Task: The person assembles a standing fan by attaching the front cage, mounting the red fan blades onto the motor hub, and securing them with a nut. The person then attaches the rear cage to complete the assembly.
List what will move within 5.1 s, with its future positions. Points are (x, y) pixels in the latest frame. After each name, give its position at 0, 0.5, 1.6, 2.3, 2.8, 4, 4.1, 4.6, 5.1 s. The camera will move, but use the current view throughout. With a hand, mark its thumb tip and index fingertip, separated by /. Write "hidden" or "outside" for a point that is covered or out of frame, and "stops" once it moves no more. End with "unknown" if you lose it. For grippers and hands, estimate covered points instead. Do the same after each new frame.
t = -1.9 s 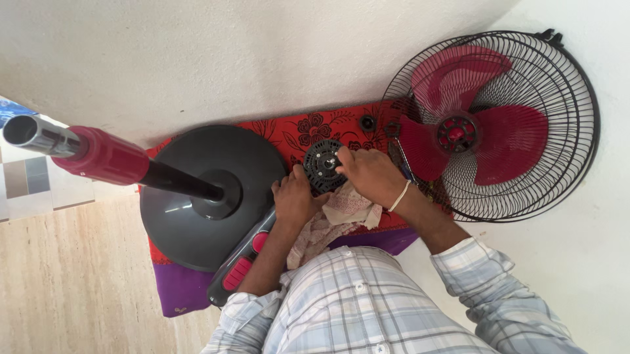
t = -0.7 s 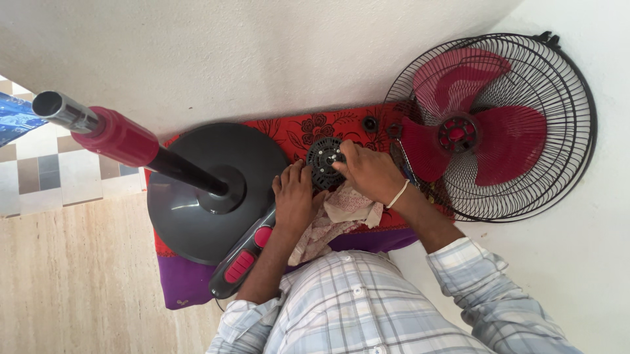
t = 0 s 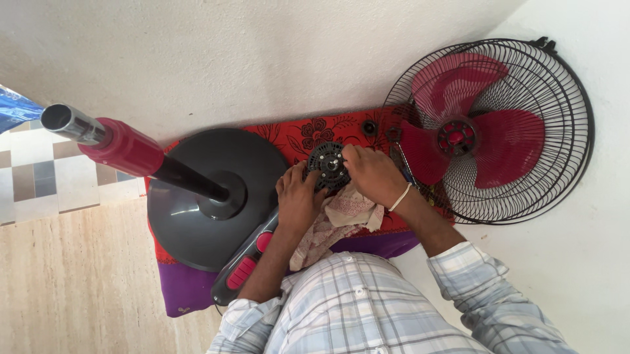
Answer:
green-handled screwdriver: (341, 164) (342, 168) hidden hidden hidden (377, 173) stops
left hand: (324, 193)/(319, 172) (322, 190)/(320, 173) (319, 187)/(312, 169) (337, 191)/(333, 175) (331, 176)/(332, 174) (325, 175)/(328, 175) (323, 176)/(328, 176) (323, 171)/(321, 171) (322, 173)/(328, 173)
right hand: (347, 166)/(350, 159) (337, 179)/(349, 162) (347, 178)/(347, 178) (354, 172)/(348, 166) (373, 168)/(371, 163) (371, 174)/(373, 168) stops

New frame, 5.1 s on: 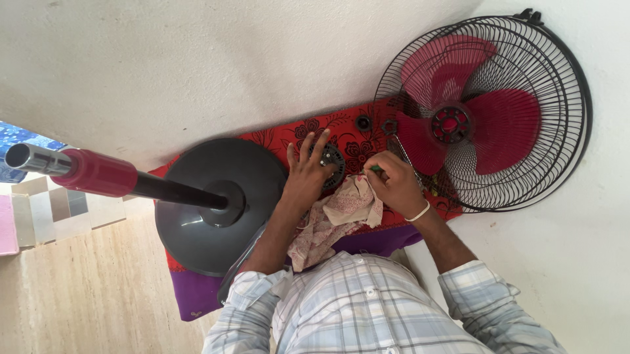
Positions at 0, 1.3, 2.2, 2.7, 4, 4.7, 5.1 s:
green-handled screwdriver: (374, 169) (368, 169) hidden hidden (346, 168) (347, 170) (364, 161)
left hand: (325, 175)/(331, 175) (320, 185)/(333, 169) (319, 185)/(314, 173) (314, 188)/(309, 172) (325, 199)/(301, 169) stops
right hand: (367, 172)/(368, 167) (361, 172)/(363, 166) (335, 179)/(336, 167) (333, 174)/(338, 172) (341, 172)/(346, 169) (340, 173)/(344, 169) (346, 159)/(357, 163)

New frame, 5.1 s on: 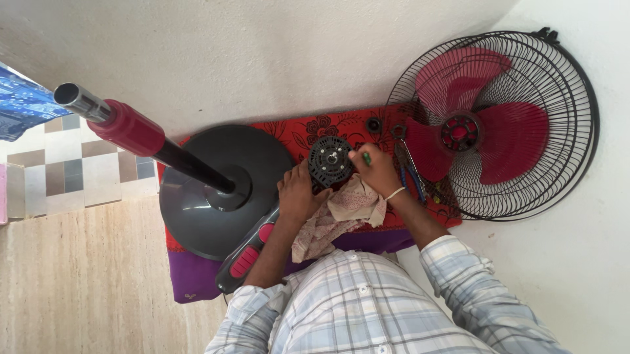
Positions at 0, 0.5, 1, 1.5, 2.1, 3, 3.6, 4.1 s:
green-handled screwdriver: (366, 158) (383, 169) (381, 163) (376, 156) (369, 155) (364, 158) (362, 159) (356, 161)
left hand: (329, 193)/(304, 159) (339, 188)/(332, 169) (341, 191)/(340, 169) (338, 191)/(331, 167) stops
right hand: (350, 154)/(359, 160) (382, 149)/(382, 155) (385, 148)/(384, 150) (382, 146)/(380, 143) (369, 156)/(368, 147) (358, 163)/(359, 154) (356, 163)/(356, 155) (353, 165)/(351, 155)

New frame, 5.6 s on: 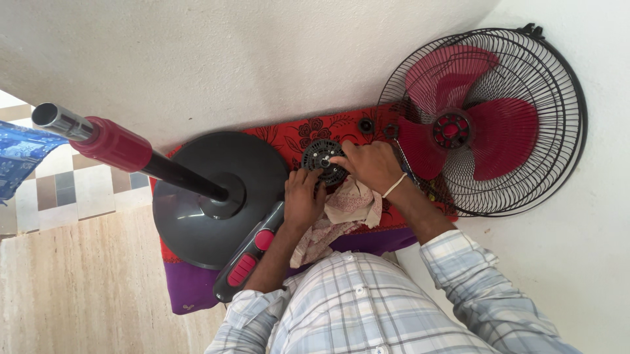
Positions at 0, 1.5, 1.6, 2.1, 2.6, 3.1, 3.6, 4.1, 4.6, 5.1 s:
left hand: (323, 186)/(320, 170) (324, 189)/(312, 168) (324, 190)/(311, 168) (324, 194)/(312, 167) (321, 193)/(312, 168) (318, 200)/(312, 172) (318, 192)/(316, 176) (321, 189)/(317, 176) (327, 198)/(315, 167) (328, 192)/(315, 165)
right hand: (333, 163)/(353, 156) (332, 159)/(351, 156) (338, 161)/(348, 155) (333, 155)/(352, 152) (336, 156)/(358, 163) (336, 150)/(341, 141) (335, 157)/(353, 148) (340, 158)/(354, 159) (346, 173)/(356, 168) (339, 170)/(351, 168)

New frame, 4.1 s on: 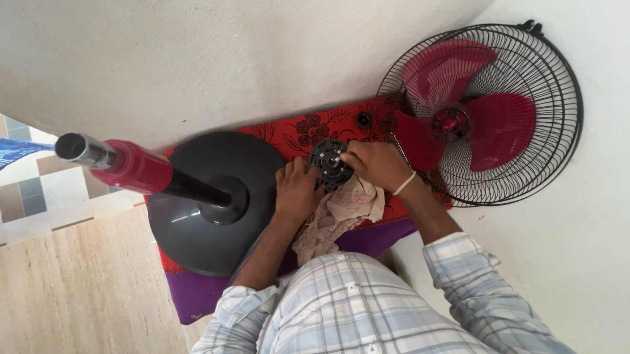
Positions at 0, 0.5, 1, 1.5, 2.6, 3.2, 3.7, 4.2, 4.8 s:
black fan motor with control housing: (331, 162) (330, 164) (329, 160) (329, 160) (342, 161) (344, 161) (348, 158) stops
left hand: (322, 189)/(318, 175) (328, 197)/(315, 166) (329, 191)/(315, 165) (329, 190)/(316, 168) (334, 164)/(328, 144) (331, 161)/(330, 158) (325, 163)/(328, 151) (327, 169)/(328, 146) (328, 173)/(328, 151)
right hand: (342, 158)/(355, 157) (348, 172)/(358, 167) (341, 169)/(354, 167) (342, 165)/(354, 163) (381, 186)/(380, 184) (399, 174)/(396, 166) (535, 168)/(583, 160) (520, 158)/(546, 158) (526, 148)/(550, 135)

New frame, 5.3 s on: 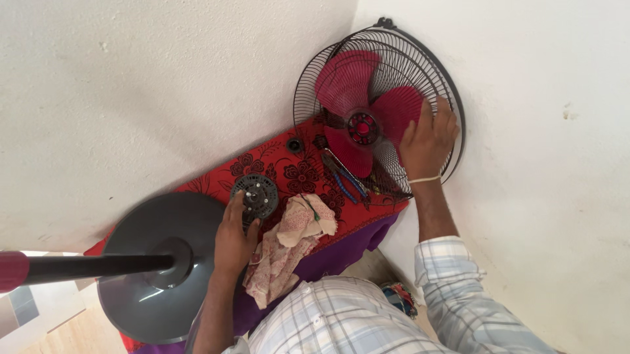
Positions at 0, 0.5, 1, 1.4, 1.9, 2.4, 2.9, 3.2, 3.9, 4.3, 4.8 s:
black wire fan cage with hub plate: (366, 118) (365, 118) (354, 127) (337, 139) (340, 140) (343, 123) (366, 105) (331, 127) (260, 177) (257, 186) (258, 186)
left hand: (257, 221)/(238, 191) (256, 227)/(244, 203) (250, 236)/(238, 214) (247, 238)/(235, 218) (237, 240)/(205, 217) (227, 247)/(209, 228) (224, 230)/(215, 222) (177, 240)/(215, 212) (194, 271)/(179, 247) (193, 273)/(180, 253) (195, 265)/(187, 250)
right hand: (413, 122)/(427, 100) (409, 107)/(424, 75) (405, 109)/(402, 97) (383, 133)/(398, 94) (396, 133)/(387, 108) (422, 122)/(419, 103) (492, 122)/(513, 106) (456, 126)/(469, 104) (348, 163)/(347, 148) (338, 167)/(336, 154) (335, 165)/(332, 151)

